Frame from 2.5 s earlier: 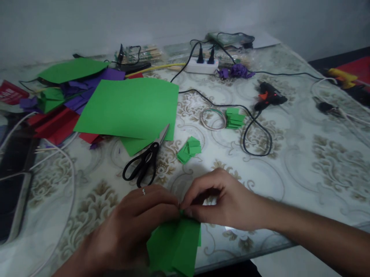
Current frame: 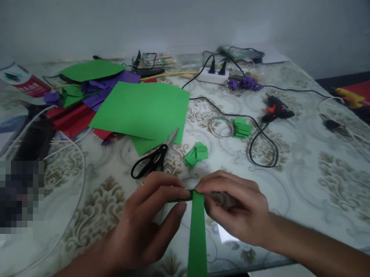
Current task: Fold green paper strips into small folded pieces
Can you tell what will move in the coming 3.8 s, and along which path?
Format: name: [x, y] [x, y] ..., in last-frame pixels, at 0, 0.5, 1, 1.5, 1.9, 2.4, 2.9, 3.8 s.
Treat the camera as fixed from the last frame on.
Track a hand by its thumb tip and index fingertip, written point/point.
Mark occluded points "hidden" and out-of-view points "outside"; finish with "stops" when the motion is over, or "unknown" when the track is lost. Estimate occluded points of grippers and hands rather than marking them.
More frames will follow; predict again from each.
pleated green paper strip: [197, 225] [196, 225] [197, 225] [194, 225] [195, 224] [180, 194] [184, 188] [186, 192]
left hand: [177, 202]/[191, 198] [182, 201]/[196, 196] [181, 200]/[195, 198] [184, 194]/[190, 196] [183, 195]/[186, 192] [177, 197]/[184, 185] [182, 190]/[188, 185] [188, 198]/[193, 192]
right hand: [205, 195]/[197, 194] [203, 195]/[197, 194] [205, 195]/[198, 198] [202, 200]/[192, 202] [201, 196]/[196, 199] [201, 182]/[199, 182] [199, 192]/[194, 191] [201, 189]/[196, 190]

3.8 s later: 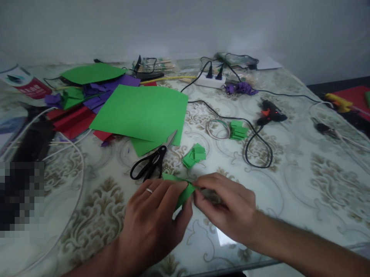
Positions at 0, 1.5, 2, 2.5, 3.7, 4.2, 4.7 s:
pleated green paper strip: [184, 191] [193, 216] [192, 218] [192, 217] [190, 216] [192, 217] [189, 220]
left hand: [186, 197]/[191, 191] [185, 191]/[187, 202] [188, 190]/[185, 201] [187, 189]/[185, 200] [187, 189]/[188, 198] [187, 195]/[186, 198] [189, 200]/[186, 203]
right hand: [198, 189]/[194, 189] [196, 194]/[188, 196] [196, 194]/[189, 193] [195, 194]/[188, 194] [192, 190]/[185, 188] [196, 192]/[187, 194] [198, 199]/[187, 200]

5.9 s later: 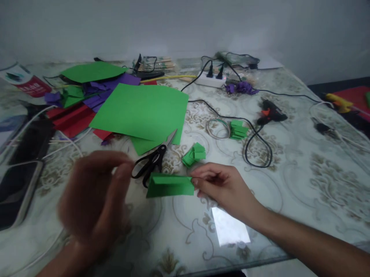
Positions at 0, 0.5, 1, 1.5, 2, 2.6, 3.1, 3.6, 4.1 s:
pleated green paper strip: [171, 185] [175, 164] [179, 165] [182, 162] [179, 163] [180, 162] [181, 162] [190, 163] [190, 163]
left hand: [136, 165]/[138, 162] [178, 181]/[178, 177] [178, 180]/[178, 182] [183, 184]/[184, 188] [183, 185]/[184, 191] [181, 185]/[183, 189] [182, 187]/[186, 190] [182, 189]/[188, 188] [182, 192]/[192, 190]
right hand: [190, 182]/[190, 177] [187, 188]/[191, 175] [185, 194]/[191, 178] [186, 188]/[185, 188] [190, 188]/[187, 188] [186, 191]/[186, 185] [188, 187]/[189, 182] [191, 183]/[191, 182] [192, 183]/[191, 180]

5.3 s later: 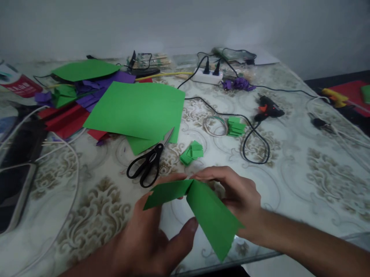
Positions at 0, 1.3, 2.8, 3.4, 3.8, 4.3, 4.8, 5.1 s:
pleated green paper strip: [199, 202] [195, 213] [196, 214] [196, 214] [199, 216] [194, 217] [194, 215] [199, 202]
left hand: [187, 216]/[188, 182] [180, 190]/[182, 188] [186, 189]/[183, 198] [186, 191]/[182, 201] [186, 191]/[183, 201] [185, 190]/[183, 201] [182, 189]/[183, 201] [183, 193]/[185, 202]
right hand: [199, 191]/[199, 178] [190, 185]/[186, 184] [189, 191]/[184, 189] [188, 193]/[187, 185] [189, 193]/[188, 188] [186, 200]/[193, 184] [187, 194]/[192, 183] [189, 185]/[187, 179]

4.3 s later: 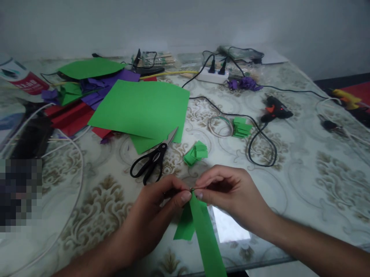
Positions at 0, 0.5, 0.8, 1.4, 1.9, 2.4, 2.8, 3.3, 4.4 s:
pleated green paper strip: [199, 220] [199, 218] [204, 205] [206, 214] [205, 215] [187, 188] [187, 178] [186, 179] [179, 178]
left hand: [189, 191]/[187, 203] [186, 190]/[187, 203] [187, 195]/[189, 203] [187, 192]/[189, 198] [186, 192]/[188, 200] [169, 176]/[162, 156] [173, 176]/[166, 161] [183, 182]/[182, 202] [183, 190]/[185, 199]
right hand: [190, 202]/[198, 186] [192, 196]/[196, 184] [194, 187]/[191, 180] [193, 188]/[191, 187] [193, 193]/[192, 189] [194, 180]/[200, 180] [197, 184]/[200, 177] [192, 192]/[198, 169] [189, 201]/[190, 191]

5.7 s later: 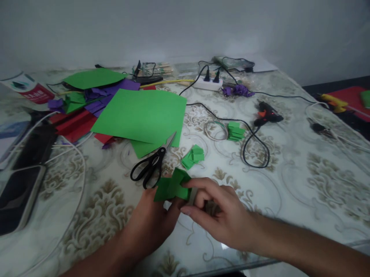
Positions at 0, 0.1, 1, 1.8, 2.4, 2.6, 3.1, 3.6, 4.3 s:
pleated green paper strip: [175, 187] [175, 189] [176, 177] [177, 169] [182, 167] [184, 167] [184, 170] [190, 172] [191, 171]
left hand: [180, 195]/[185, 197] [179, 196]/[185, 198] [182, 190]/[184, 202] [182, 187]/[183, 191] [166, 174]/[163, 154] [165, 179]/[156, 157] [173, 195]/[186, 196] [181, 200]/[191, 199] [178, 198]/[191, 202]
right hand: [184, 209]/[184, 190] [185, 207]/[188, 194] [189, 196]/[196, 201] [189, 196]/[185, 191] [187, 190]/[191, 187] [189, 189]/[192, 185] [187, 195]/[189, 193] [186, 192]/[194, 197] [189, 190]/[188, 190]

